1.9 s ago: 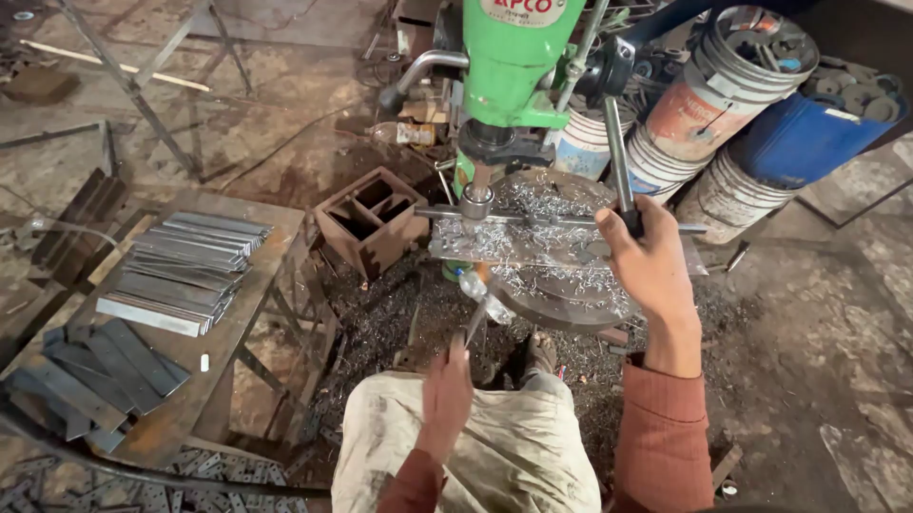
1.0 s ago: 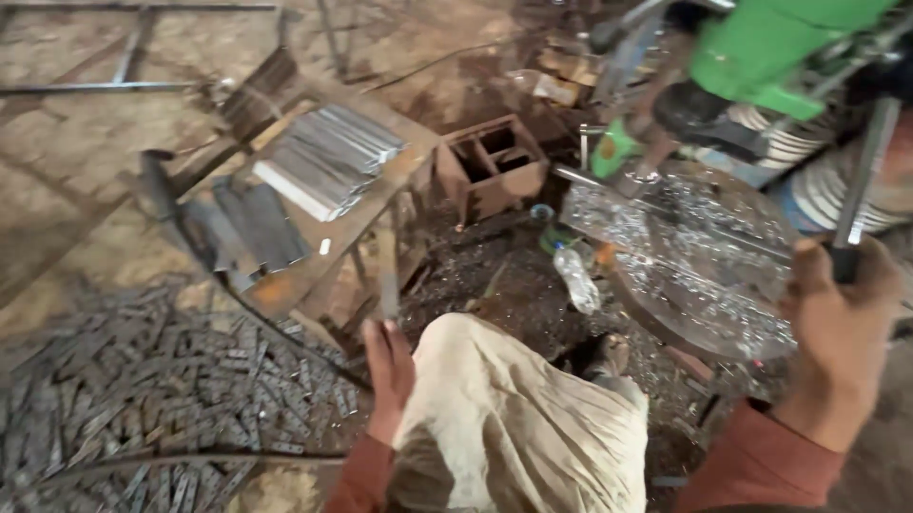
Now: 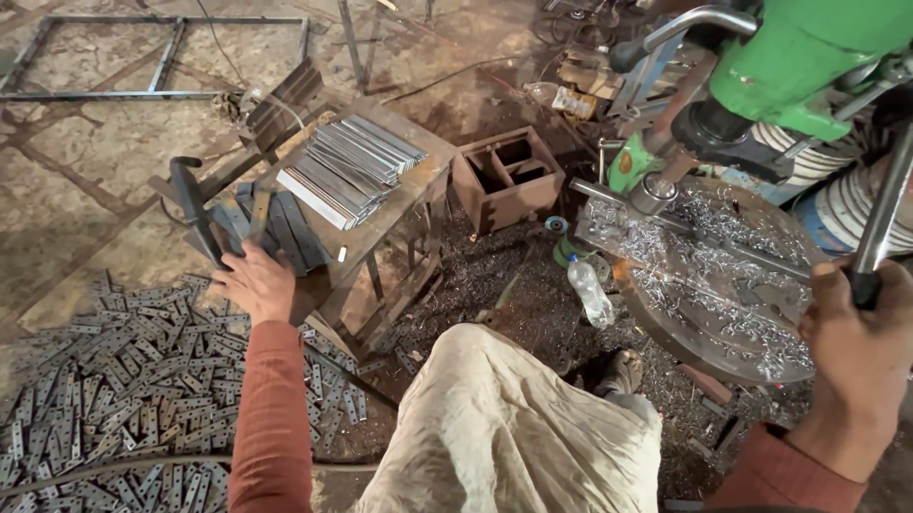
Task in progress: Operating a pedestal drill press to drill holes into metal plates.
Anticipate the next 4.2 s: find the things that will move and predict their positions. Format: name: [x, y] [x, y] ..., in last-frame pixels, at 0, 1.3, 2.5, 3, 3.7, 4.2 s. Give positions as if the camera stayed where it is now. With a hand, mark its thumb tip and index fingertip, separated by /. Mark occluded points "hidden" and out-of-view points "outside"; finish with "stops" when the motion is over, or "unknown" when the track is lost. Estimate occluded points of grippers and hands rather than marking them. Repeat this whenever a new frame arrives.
flat steel plate with rusty face: [260, 214] [268, 239] stops
flat gray steel plate: hidden [296, 192] [606, 258] stops
chrome drill press feed lever with black grip: [885, 217] [878, 211] [890, 204] stops
left hand: [280, 253]/[249, 248] [313, 219]/[300, 218] [600, 283]/[605, 277] [604, 274]/[603, 264] [603, 279]/[597, 265] [607, 279]/[611, 273]
right hand: [825, 273]/[845, 278] [815, 268]/[824, 273] [848, 259]/[838, 273] [878, 263]/[858, 247] [869, 254]/[846, 290] [859, 261]/[836, 282]

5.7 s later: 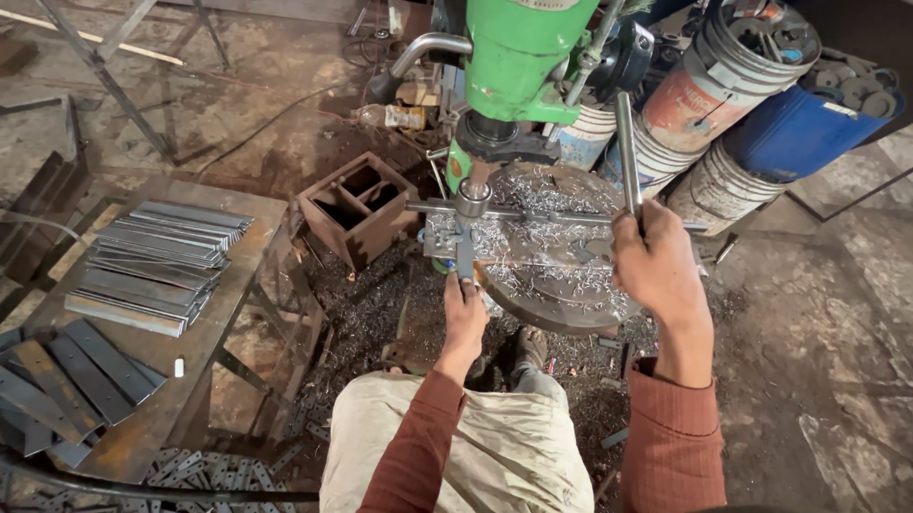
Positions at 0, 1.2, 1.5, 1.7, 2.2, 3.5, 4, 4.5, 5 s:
left hand: [468, 279]/[462, 265] [469, 281]/[475, 279] stops
right hand: [623, 214]/[620, 236] [605, 219]/[602, 234] [604, 220]/[604, 237] stops

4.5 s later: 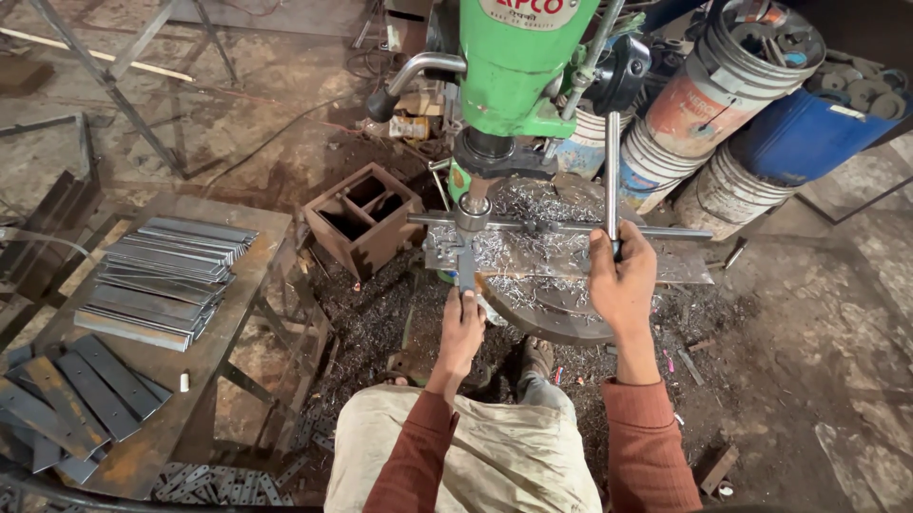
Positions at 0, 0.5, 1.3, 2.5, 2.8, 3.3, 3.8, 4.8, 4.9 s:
flat gray steel plate: [466, 266] [466, 266] [466, 266] [464, 268] [461, 268] [463, 268] [464, 272] [443, 429] [447, 436]
left hand: [471, 292]/[481, 292] [471, 292]/[481, 293] [472, 293]/[480, 291] [469, 291]/[479, 293] [466, 292]/[476, 291] [467, 291]/[475, 289] [470, 298]/[475, 302] [449, 415]/[445, 417] [453, 430]/[447, 428]
right hand: [595, 231]/[596, 249] [594, 230]/[598, 251] [594, 230]/[596, 247] [590, 230]/[590, 238] [583, 223]/[586, 239] [582, 221]/[584, 234] [617, 223]/[626, 238] [615, 232]/[613, 237] [615, 232]/[614, 238]

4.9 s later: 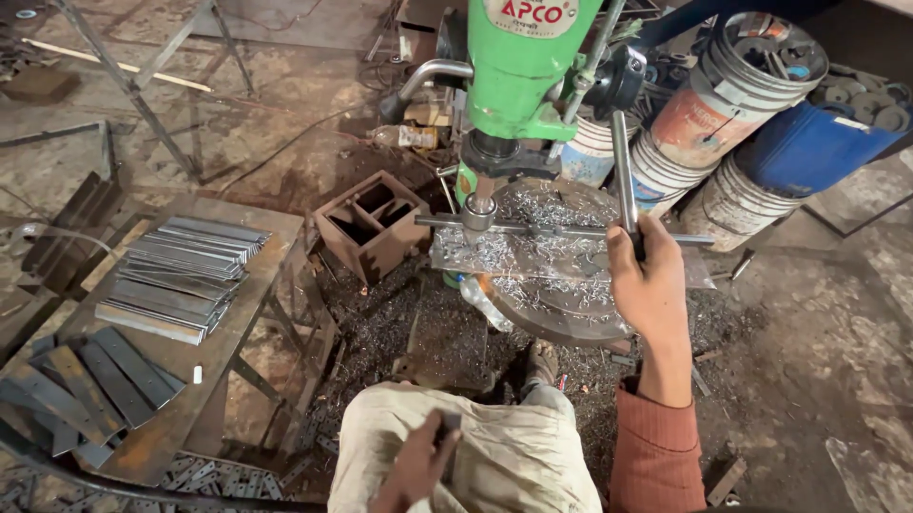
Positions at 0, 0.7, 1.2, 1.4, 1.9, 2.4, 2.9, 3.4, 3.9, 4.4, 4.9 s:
flat gray steel plate: [449, 432] [474, 330] [473, 291] [476, 292] [471, 272] stops
left hand: [455, 426]/[449, 425] [478, 335]/[480, 309] [476, 291]/[485, 284] [481, 283]/[489, 280] [478, 296]/[482, 294] [475, 291]/[493, 294] stops
right hand: [614, 229]/[613, 236] [612, 230]/[611, 230] [610, 231]/[607, 233] [610, 230]/[607, 231] [613, 229]/[608, 233] [613, 226]/[606, 230] [618, 232]/[613, 223] [608, 233]/[606, 245] [599, 231]/[602, 243] [595, 251]/[602, 245] [596, 251]/[603, 245]

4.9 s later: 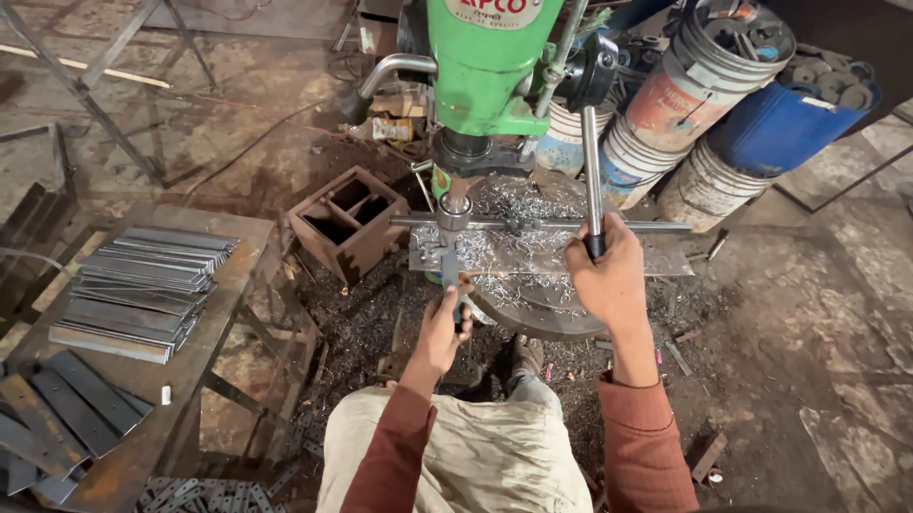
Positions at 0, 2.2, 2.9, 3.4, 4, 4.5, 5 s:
left hand: [453, 289]/[472, 291] [602, 489]/[598, 501] [455, 310]/[447, 302] [457, 293]/[478, 302] [458, 295]/[472, 309] stops

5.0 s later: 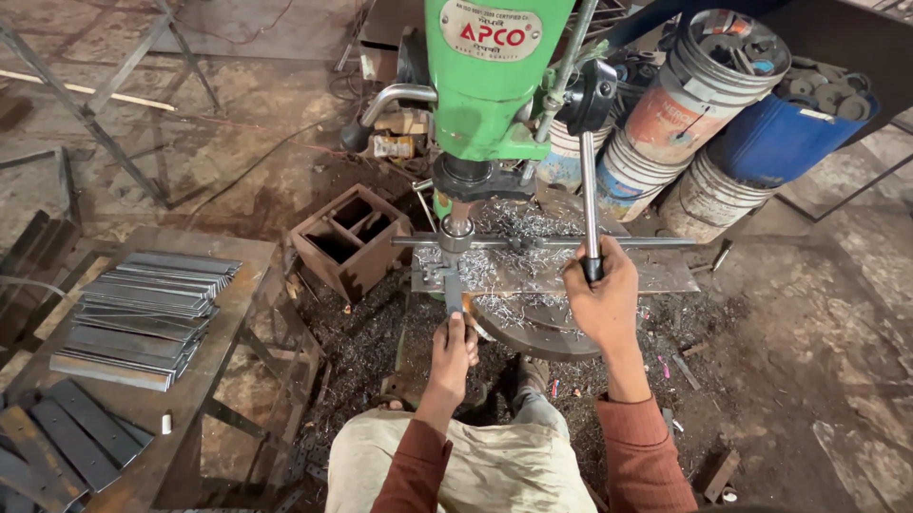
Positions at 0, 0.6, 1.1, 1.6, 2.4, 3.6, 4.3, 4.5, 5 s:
flat gray steel plate: [452, 292] [453, 293] [453, 293] [452, 293] [452, 293] [448, 308] [446, 327] [450, 304] [452, 287]
left hand: [456, 314]/[471, 329] [454, 313]/[472, 327] [455, 314]/[473, 328] [455, 313]/[473, 328] [455, 314]/[473, 327] [453, 335]/[470, 345] [451, 364]/[455, 364] [455, 336]/[465, 335] [456, 311]/[465, 315]

